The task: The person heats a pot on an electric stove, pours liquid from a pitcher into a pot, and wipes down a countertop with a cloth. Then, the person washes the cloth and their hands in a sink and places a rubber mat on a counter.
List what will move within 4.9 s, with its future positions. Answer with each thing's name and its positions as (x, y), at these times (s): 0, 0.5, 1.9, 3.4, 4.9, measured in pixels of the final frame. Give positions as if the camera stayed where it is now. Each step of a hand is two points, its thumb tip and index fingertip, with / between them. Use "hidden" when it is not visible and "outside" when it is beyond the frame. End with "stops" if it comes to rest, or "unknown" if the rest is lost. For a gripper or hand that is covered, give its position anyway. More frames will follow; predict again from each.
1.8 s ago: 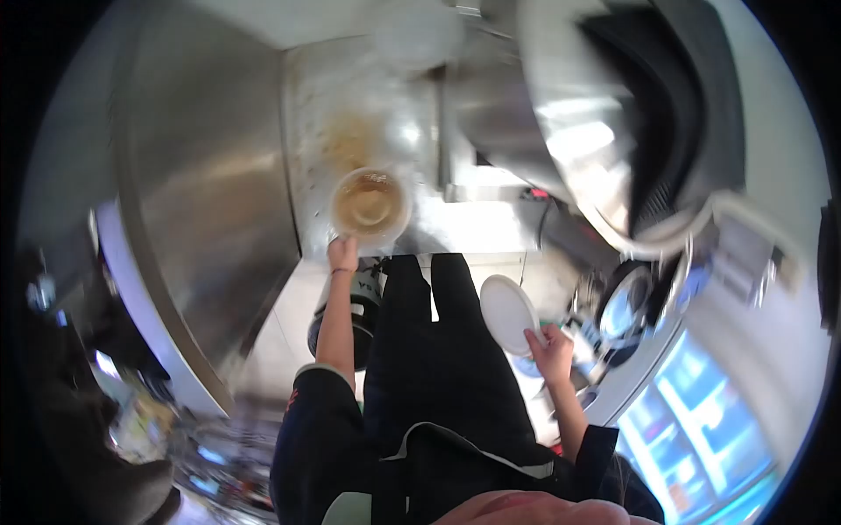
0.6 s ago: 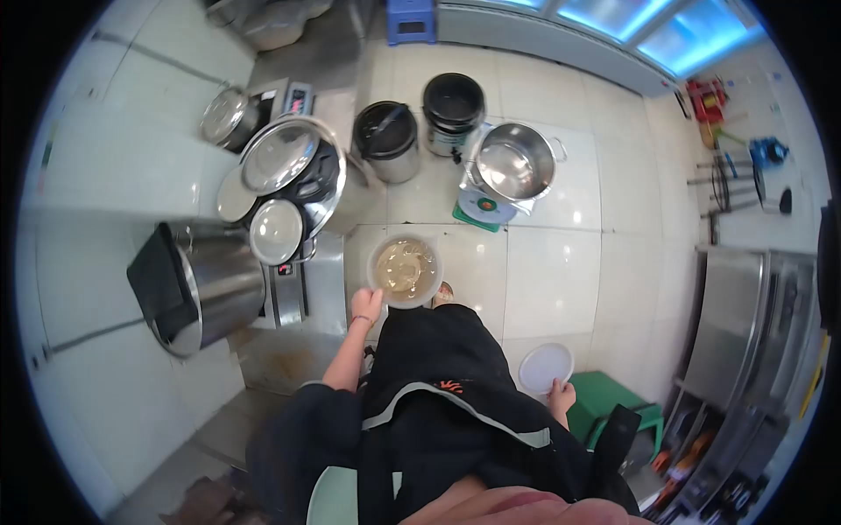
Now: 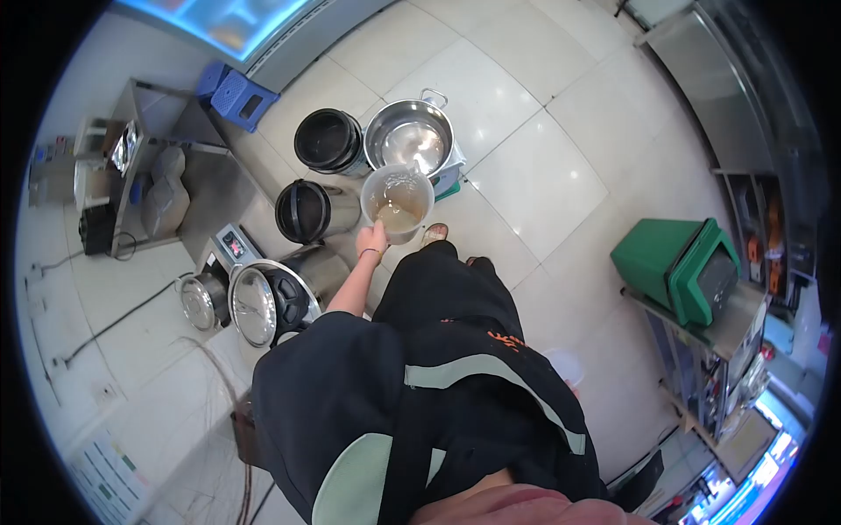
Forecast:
translucent plastic pitcher: (397, 202) (395, 196) (398, 199) (391, 209) (372, 193)
round white plastic lid: (565, 369) (547, 354) (538, 349) (530, 354) (514, 365)
left hand: (380, 222)/(385, 239) (378, 206)/(382, 226) (402, 181)/(389, 204) (401, 180)/(380, 208) (398, 154)/(368, 169)
right hand: (568, 380)/(563, 389) (557, 366)/(555, 378) (543, 363)/(542, 371) (530, 371)/(527, 380) (507, 381)/(504, 387)

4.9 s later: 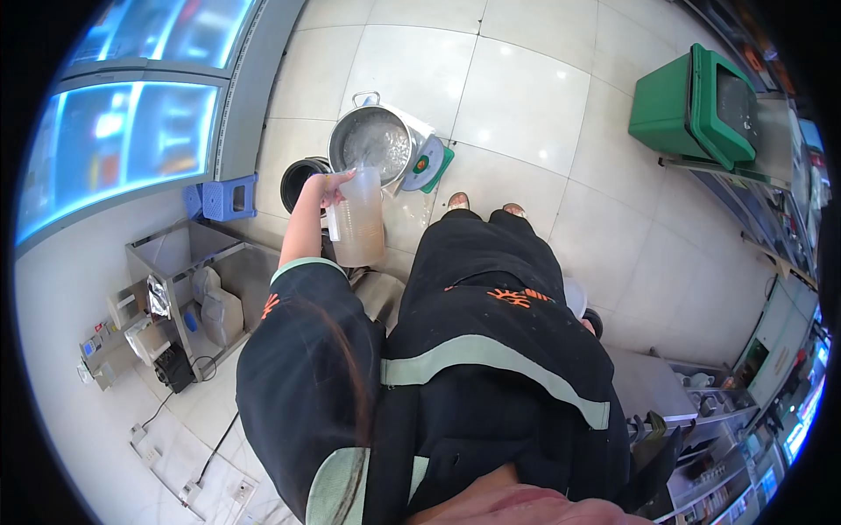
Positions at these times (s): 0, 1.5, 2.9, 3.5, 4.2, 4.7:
translucent plastic pitcher: (356, 217) (331, 176) (742, 302) (742, 404) (736, 469) hidden
round white plastic lid: (574, 298) (565, 298) (669, 398) (665, 519) outside outside
left hand: (355, 171)/(341, 200) (351, 159)/(332, 161) (744, 306)/(743, 283) (748, 399)/(749, 387) (750, 452)/(755, 452) outside
right hand: (575, 318)/(575, 324) (565, 317)/(565, 326) (665, 407)/(660, 405) (657, 522)/(656, 520) outside outside

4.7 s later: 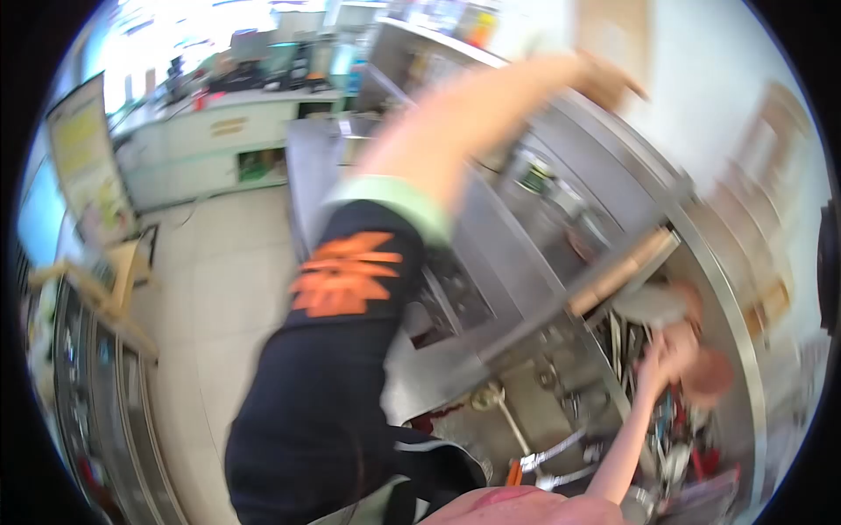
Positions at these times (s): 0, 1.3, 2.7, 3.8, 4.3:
round white plastic lid: (650, 304) (650, 304) (639, 324) hidden hidden
left hand: (604, 92)/(594, 88) (451, 521)/(470, 503) (633, 338)/(624, 325) (645, 482)/(655, 483) (417, 447)/(427, 428)
right hand: (662, 336)/(660, 338) outside outside outside outside

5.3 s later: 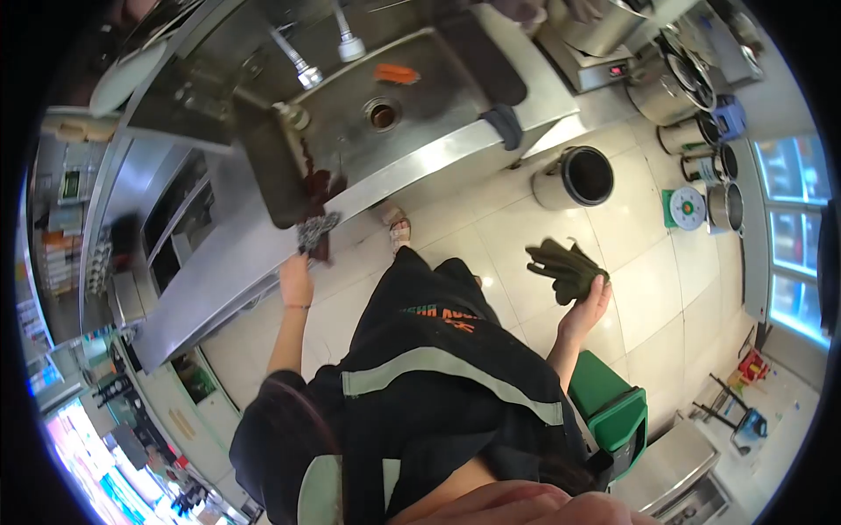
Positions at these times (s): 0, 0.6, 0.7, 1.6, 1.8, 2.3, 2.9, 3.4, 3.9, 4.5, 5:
olive green cloth: (565, 269) (645, 191) (649, 157) (531, 33) (506, 49) (515, 54) (573, 88) (536, 64) (518, 86) (506, 76) (514, 102)
dark red cloth: (318, 240) (363, 219) (363, 219) hidden hidden hidden hidden hidden hidden hidden hidden
small gray scouring pad: (318, 226) (459, 201) (459, 201) hidden hidden hidden hidden hidden hidden hidden hidden
left hand: (302, 264)/(303, 257) (338, 124)/(313, 117) (394, 54)/(375, 42) (516, 33)/(506, 26) (515, 35)/(502, 31) (513, 38)/(499, 34) (514, 35)/(499, 32) stops
right hand: (603, 280)/(597, 271) (662, 215)/(655, 212) (664, 184)/(657, 180) (521, 50)/(522, 50) (497, 68)/(496, 58) (510, 72)/(509, 61) (567, 107)/(582, 102) (524, 79)/(527, 70) (511, 107)/(506, 95) (496, 91)/(495, 79) (512, 127)/(505, 116)

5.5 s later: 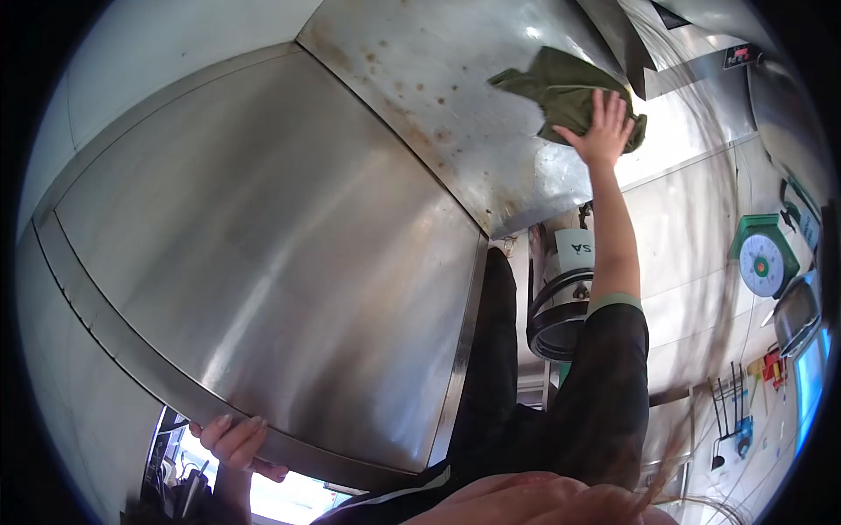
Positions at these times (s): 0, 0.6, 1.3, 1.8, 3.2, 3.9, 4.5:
olive green cloth: (570, 97) (579, 164) (512, 157) (508, 185) (412, 62) (654, 127) (508, 190)
right hand: (558, 126)/(600, 88) (524, 163)/(585, 164) (491, 189)/(485, 174) (494, 236)/(461, 199) (381, 75)/(378, 41) (640, 127)/(673, 128) (480, 196)/(518, 221)

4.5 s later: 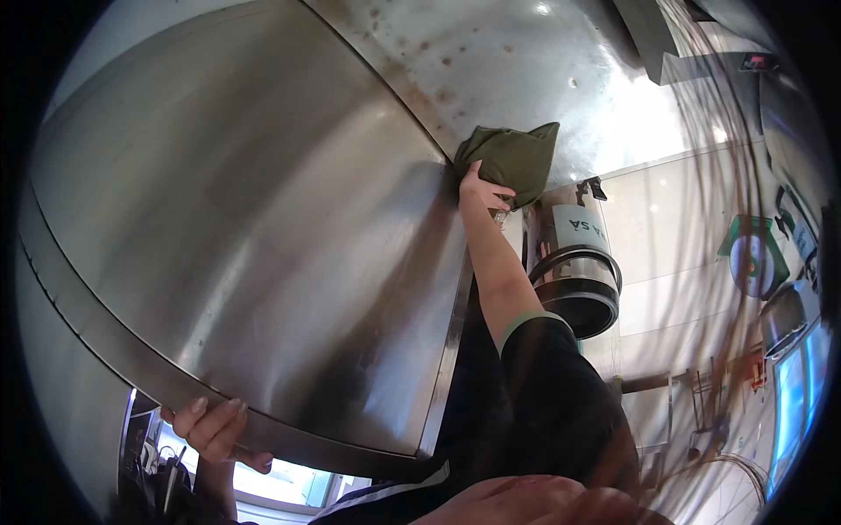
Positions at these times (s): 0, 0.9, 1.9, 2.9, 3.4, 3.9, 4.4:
round white plastic lid: hidden hidden hidden (261, 330) (263, 306) stops
olive green cloth: (509, 159) (372, 348) (316, 164) (331, 494) (354, 508) (291, 494) (319, 502)
left hand: (270, 464)/(238, 422) (270, 463)/(248, 446) (268, 479)/(178, 439) (232, 407)/(222, 403) (117, 346)/(105, 343) (251, 291)/(233, 269) (269, 309)/(257, 287)
right hand: (479, 163)/(517, 192) (382, 381)/(405, 376) (310, 183)/(315, 142) (345, 481)/(335, 491) outside (301, 523)/(301, 516) (330, 522)/(334, 520)

